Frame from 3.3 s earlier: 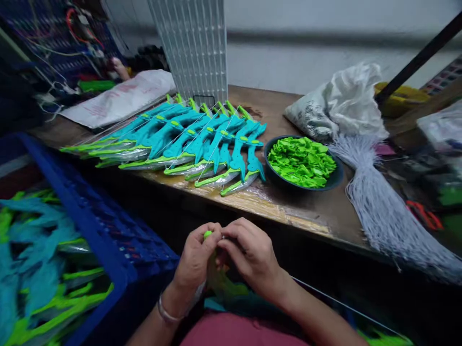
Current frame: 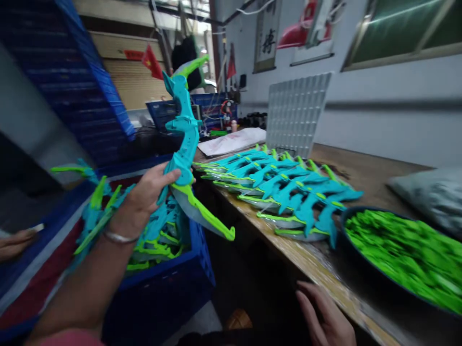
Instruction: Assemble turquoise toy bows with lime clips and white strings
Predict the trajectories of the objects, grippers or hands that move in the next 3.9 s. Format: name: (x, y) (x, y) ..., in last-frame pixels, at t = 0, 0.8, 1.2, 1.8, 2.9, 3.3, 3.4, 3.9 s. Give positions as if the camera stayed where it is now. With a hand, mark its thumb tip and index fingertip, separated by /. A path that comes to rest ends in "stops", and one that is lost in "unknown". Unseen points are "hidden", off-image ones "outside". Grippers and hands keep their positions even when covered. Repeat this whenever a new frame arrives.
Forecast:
turquoise and lime toy bow: (186, 125) (312, 220) (294, 275) (300, 317) (302, 301) (309, 306) (311, 307) (312, 313)
small lime clip: hidden hidden hidden hidden hidden (313, 315) (314, 317) (313, 325)
left hand: (194, 181)/(195, 176) (289, 247)/(298, 234) (288, 251)/(296, 261) (301, 298)/(305, 299) (301, 286)/(300, 282) (306, 302)/(304, 285) (307, 307)/(304, 287) (316, 336)/(314, 307)
right hand: (304, 295)/(301, 282) outside outside outside (376, 249)/(369, 245) (319, 317)/(318, 317) (321, 318)/(318, 318) (321, 325)/(322, 328)

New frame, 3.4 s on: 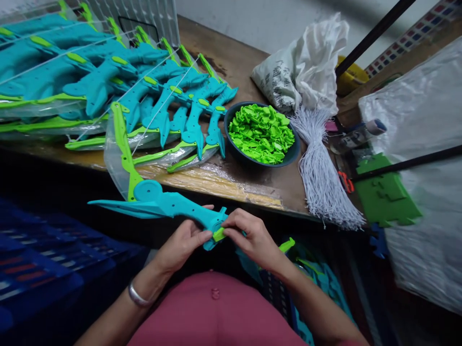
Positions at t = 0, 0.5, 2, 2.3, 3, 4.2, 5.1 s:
turquoise and lime toy bow: (216, 225) (217, 230) (217, 241) (209, 237) hidden (215, 233) (214, 237)
small lime clip: (219, 235) (219, 239) (217, 249) (209, 244) hidden hidden hidden
small lime clip: hidden hidden hidden hidden (264, 131) (214, 241) (217, 241)
left hand: (213, 230)/(210, 206) (223, 247)/(219, 219) (217, 250)/(207, 251) (200, 240)/(197, 206) unknown
right hand: (224, 231)/(222, 233) (225, 236)/(225, 239) (218, 248)/(221, 234) (258, 152)/(251, 155) (265, 137)/(267, 137) (227, 252)/(213, 249) (222, 239)/(220, 233)

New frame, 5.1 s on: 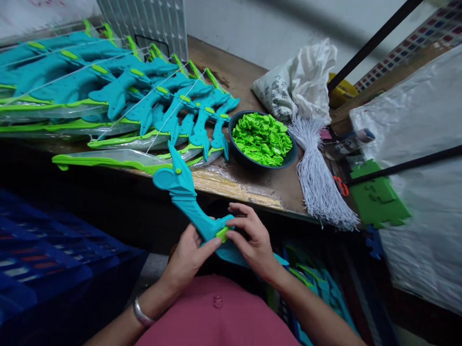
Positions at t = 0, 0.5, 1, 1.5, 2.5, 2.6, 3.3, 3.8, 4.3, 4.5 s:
turquoise and lime toy bow: (219, 231) (220, 232) (214, 229) (201, 244) (208, 252) (210, 256) (210, 251) (214, 251) (208, 260) (199, 257)
small lime clip: hidden hidden hidden (201, 251) (209, 258) (210, 261) hidden hidden (208, 267) (199, 265)
white string: hidden hidden hidden hidden hidden hidden (209, 216) (225, 212) (233, 217) (242, 214)
left hand: (221, 236)/(211, 220) (222, 236)/(210, 222) (219, 230)/(207, 221) (196, 218)/(196, 227) (209, 238)/(215, 228) (213, 241)/(220, 230) (219, 248)/(223, 239) (221, 255)/(226, 245) (210, 256)/(215, 247) (198, 246)/(202, 247)
right hand: (227, 232)/(226, 225) (223, 234)/(223, 214) (216, 229)/(222, 225) (253, 208)/(253, 208) unknown

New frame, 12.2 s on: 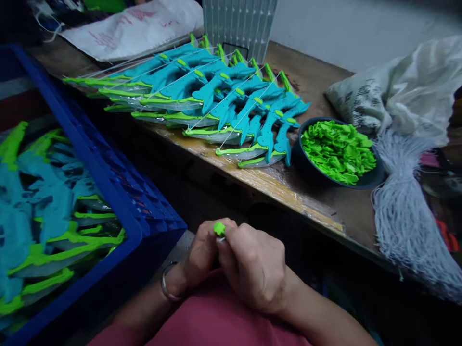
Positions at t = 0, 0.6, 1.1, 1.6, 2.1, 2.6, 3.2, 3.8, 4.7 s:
turquoise and lime toy bow: hidden (298, 296) (282, 283) (290, 284) (286, 285) (297, 289) (297, 288) (283, 287) (290, 289)
white string: (221, 239) (276, 235) (331, 270) (331, 270) (333, 274) (351, 288) (347, 285) (327, 276) (258, 222)
right hand: (224, 245)/(218, 233) (298, 191)/(297, 197) (243, 218)/(241, 219) (238, 213)/(245, 219) (248, 216)/(241, 213) (250, 209)/(246, 213) (248, 207)/(250, 215) (252, 213)/(248, 218) (272, 226)/(269, 234)

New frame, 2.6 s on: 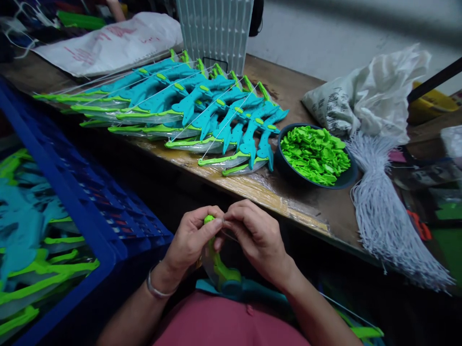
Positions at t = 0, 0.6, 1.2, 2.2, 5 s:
turquoise and lime toy bow: (278, 301) (278, 300) (265, 300) (272, 301) hidden
white string: (323, 295) (321, 292) (304, 284) (239, 232) hidden
left hand: (222, 219)/(224, 229) (227, 222)/(225, 230) (223, 221)/(225, 231) (227, 212)/(225, 225) (215, 87)/(221, 91)
right hand: (228, 220)/(224, 225) (228, 218)/(230, 226) (232, 224)/(228, 229) (253, 235)/(251, 244) (290, 153)/(288, 153)

